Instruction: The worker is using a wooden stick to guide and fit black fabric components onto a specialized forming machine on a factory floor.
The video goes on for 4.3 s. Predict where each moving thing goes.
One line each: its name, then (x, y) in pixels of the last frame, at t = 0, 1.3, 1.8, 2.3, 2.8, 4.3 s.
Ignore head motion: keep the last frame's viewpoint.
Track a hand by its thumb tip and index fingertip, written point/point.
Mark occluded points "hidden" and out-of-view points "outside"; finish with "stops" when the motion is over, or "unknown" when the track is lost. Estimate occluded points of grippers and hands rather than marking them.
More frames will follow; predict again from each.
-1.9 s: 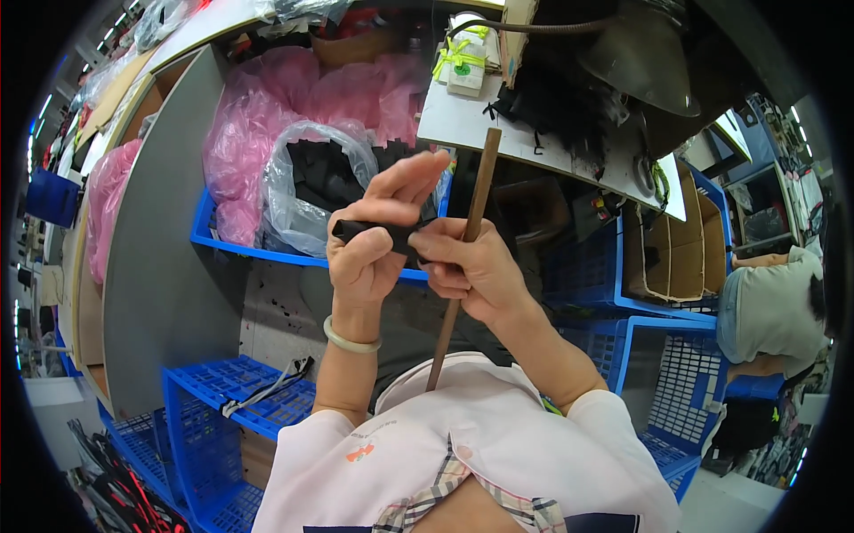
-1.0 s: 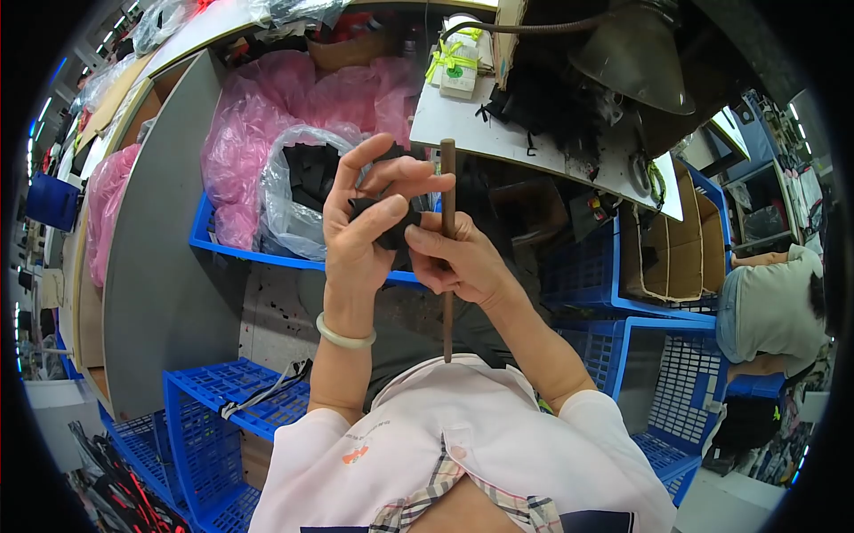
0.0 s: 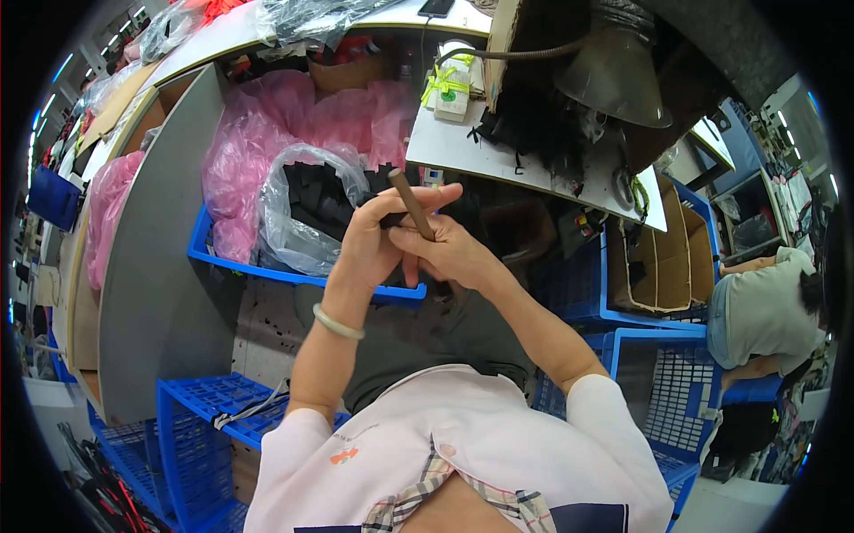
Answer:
wooden stick: (424, 229) (412, 262) (389, 241) (383, 256) (388, 255) (474, 267)
black fabric sleeve: (392, 219) (384, 209) (363, 195) (388, 214) (357, 194) (344, 183)
left hand: (403, 198)/(441, 190) (377, 167)/(399, 161) (359, 162)/(408, 172) (399, 190)/(403, 218) (348, 162)/(366, 189) (330, 150)/(341, 162)
right hand: (397, 239)/(396, 249) (418, 256)/(395, 219) (394, 261)/(373, 204) (402, 252)/(384, 216) (400, 261)/(372, 210) (438, 286)/(422, 282)

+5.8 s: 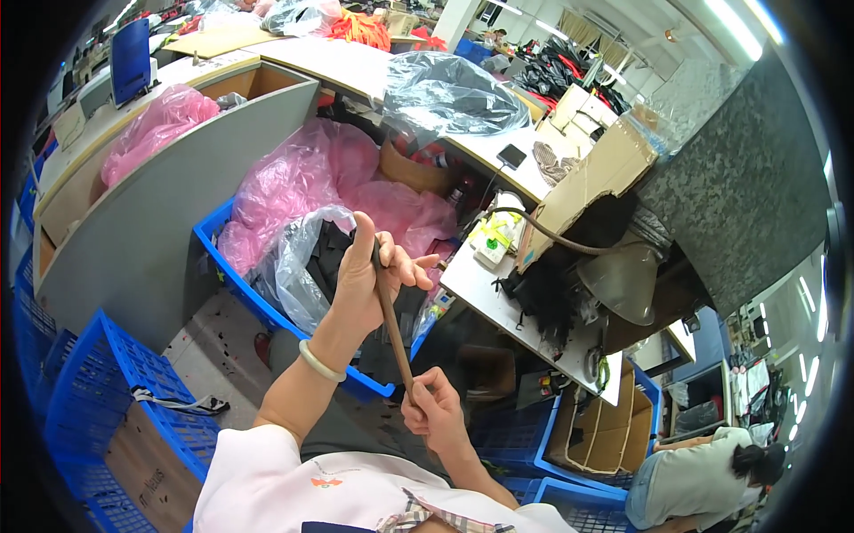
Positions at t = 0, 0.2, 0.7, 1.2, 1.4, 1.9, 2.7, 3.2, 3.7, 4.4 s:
wooden stick: (394, 333) (402, 343) (409, 333) (402, 336) (405, 335) (414, 284) (492, 292) (479, 297) (490, 313) (441, 327)
black fabric sleeve: (378, 256) (374, 253) (393, 287) (377, 245) (378, 241) (417, 270) (448, 351) (428, 349) (432, 359) (385, 379)
left hand: (349, 215)/(379, 263) (389, 231)/(389, 287) (420, 290)/(406, 336) (378, 234)/(400, 284) (388, 235)/(410, 285) (441, 279)/(448, 317) (439, 345)/(441, 369) (416, 347)/(420, 364) (424, 357)/(423, 369) (393, 373)/(389, 381)
right hand: (417, 387)/(416, 390) (420, 391)/(420, 394) (431, 386)/(424, 399) (427, 379)/(428, 389) (427, 380)/(428, 390) (439, 337)/(441, 348) (457, 317)/(460, 320) (460, 322)/(446, 315) (463, 332)/(460, 335) (410, 366)/(421, 373)

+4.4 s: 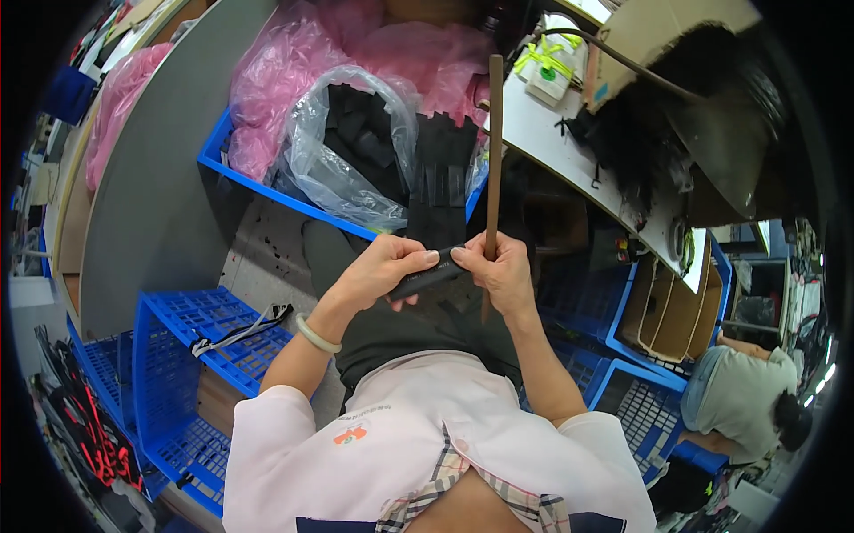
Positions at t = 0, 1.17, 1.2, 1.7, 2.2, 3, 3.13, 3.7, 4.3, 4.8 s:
wooden stick: (494, 193) (473, 174) (487, 180) (571, 252) (523, 235) (571, 309) (597, 305) (523, 339) (479, 294) (493, 334)
black fabric sleeve: (428, 273) (374, 163) (377, 162) (466, 239) (525, 268) (595, 262) (591, 250) (530, 209) (492, 191) (483, 182)
black webbing strap: hidden (409, 170) (415, 171) (515, 272) hidden hidden hidden (581, 291) (534, 247) (519, 239)
left hand: (437, 265)/(435, 272) (382, 144)/(398, 140) (385, 144)/(402, 140) (490, 230)/(504, 219) (533, 266)/(554, 249) (602, 295)/(605, 289) (601, 285)/(603, 280) (550, 174)/(553, 182) (515, 161)/(508, 154) (496, 145)/(487, 143)
right hand: (459, 252)/(474, 258) (446, 196)/(449, 205) (462, 209)/(464, 218) (556, 307)/(560, 296) (554, 287)/(563, 276) (596, 322)/(611, 317) (603, 321)/(615, 320) (597, 303)/(607, 305) (537, 273)/(549, 272) (523, 266)/(535, 259)

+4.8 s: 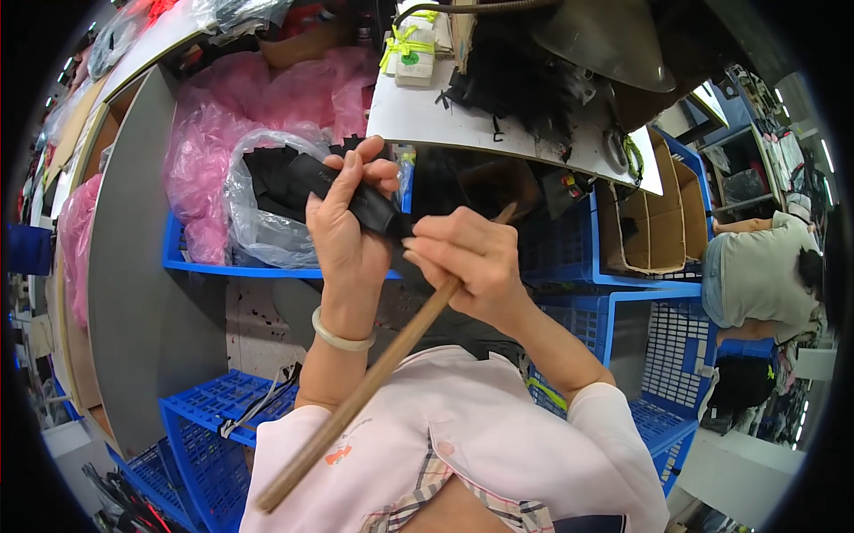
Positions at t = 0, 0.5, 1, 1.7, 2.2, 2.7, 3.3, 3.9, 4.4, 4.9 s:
wooden stick: (416, 326) (434, 351) (401, 338) (387, 336) (357, 307) (339, 289) (362, 289) (441, 74) (477, 92) (357, 132)
black fabric sleeve: (352, 195) (351, 206) (358, 220) (330, 220) (346, 234) (348, 230) (359, 217) (398, 198) (413, 217) (404, 247)
black webbing strap: (404, 229) (390, 248) (395, 241) (397, 246) (387, 256) (335, 217) (321, 193) (309, 254) (316, 256) (388, 173)
left hand: (347, 157)/(341, 160) (342, 169)/(346, 174) (342, 181)/(358, 177) (318, 195)/(318, 186) (342, 200)/(340, 190) (316, 174)/(330, 168) (334, 169)/(356, 160) (414, 203)/(389, 193) (434, 230)/(408, 226) (421, 222)/(447, 237)
right hand: (422, 252)/(425, 241) (416, 270)/(420, 260) (419, 254)/(426, 247) (423, 268)/(432, 267) (395, 299)/(383, 250) (389, 286)/(367, 240) (389, 267)/(391, 242) (403, 219)/(393, 196) (414, 226)/(410, 211) (391, 197)/(400, 196)

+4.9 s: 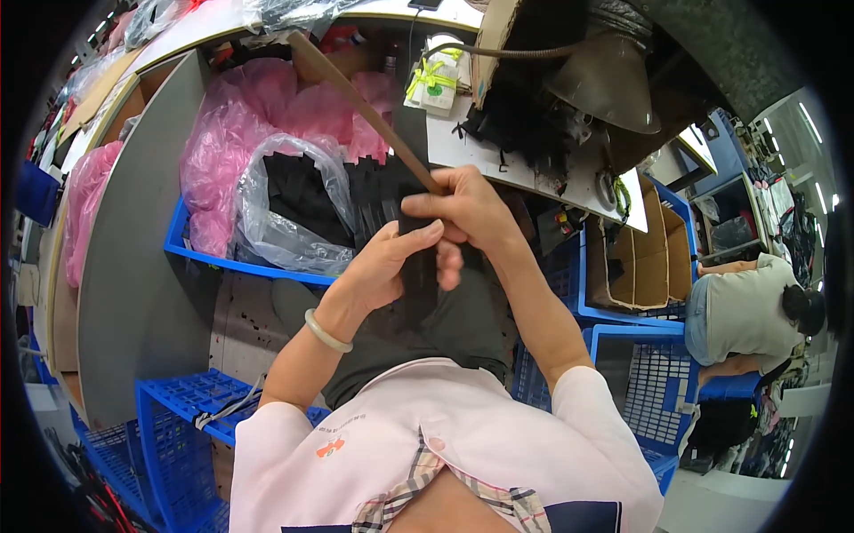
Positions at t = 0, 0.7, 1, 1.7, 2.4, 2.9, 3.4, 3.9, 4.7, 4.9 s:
wooden stick: (394, 140) (426, 216) (424, 207) (378, 168) (326, 180) (505, 152) (521, 220) (576, 205) (561, 182) (499, 209)
black fabric sleeve: (418, 247) (385, 221) (388, 228) (394, 226) hidden hidden hidden (378, 208) stops
black webbing strap: (414, 180) (385, 225) (386, 241) (390, 236) hidden hidden hidden (377, 231) stops
black fabric sleeve: hidden hidden hidden hidden hidden hidden (512, 186) (461, 207) (456, 223) (461, 224)
left hand: (438, 223)/(457, 241) (367, 194)/(376, 184) (384, 215)/(392, 209) (387, 235)/(386, 244) (314, 198)/(309, 196) (404, 165)/(404, 160) (494, 192)/(501, 200) (469, 203)/(477, 212) (456, 215)/(469, 223) (454, 212)/(471, 220)
right hand: (414, 199)/(421, 201) (415, 263)/(427, 270) (405, 232)/(407, 232) (385, 193)/(394, 191) (339, 199)/(342, 199) (529, 181)/(533, 159) (529, 207)/(531, 201) (505, 228)/(511, 192) (497, 231)/(493, 213) (503, 236)/(500, 222)

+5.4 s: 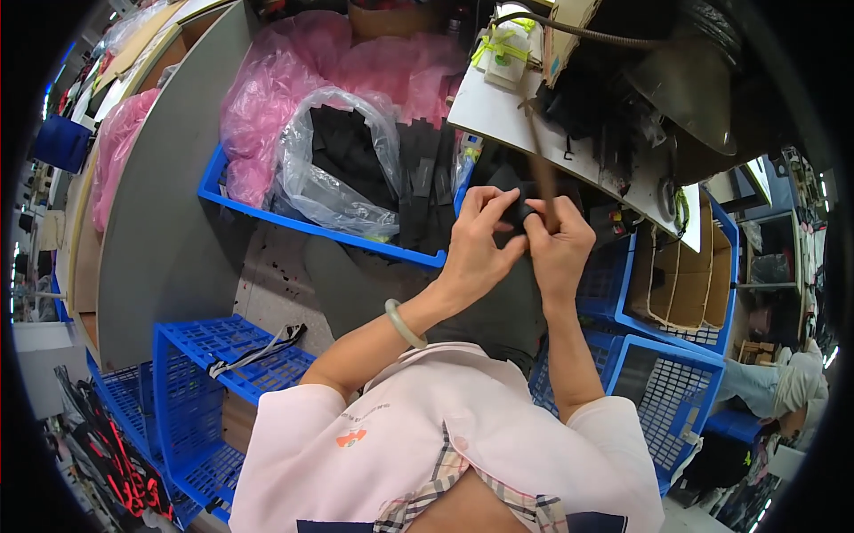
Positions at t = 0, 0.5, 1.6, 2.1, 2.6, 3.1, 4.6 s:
wooden stick: (544, 180) (499, 208) (410, 190) (478, 145) (439, 135) (477, 171) (474, 154)
black fabric sleeve: (514, 203) (485, 248) (448, 204) (415, 209) (424, 190) (412, 184) (404, 180)
left hand: (520, 236)/(516, 191) (478, 250)/(485, 234) (438, 227)/(448, 224) (396, 206)/(408, 202) (413, 181)/(426, 186) (398, 182)/(405, 205) (376, 193)/(387, 188)
right hand: (538, 217)/(538, 208) (488, 249)/(493, 243) (460, 228)/(465, 209) (419, 217)/(414, 189) (439, 190)/(437, 168) (431, 205)/(425, 173) (419, 180)/(432, 161)

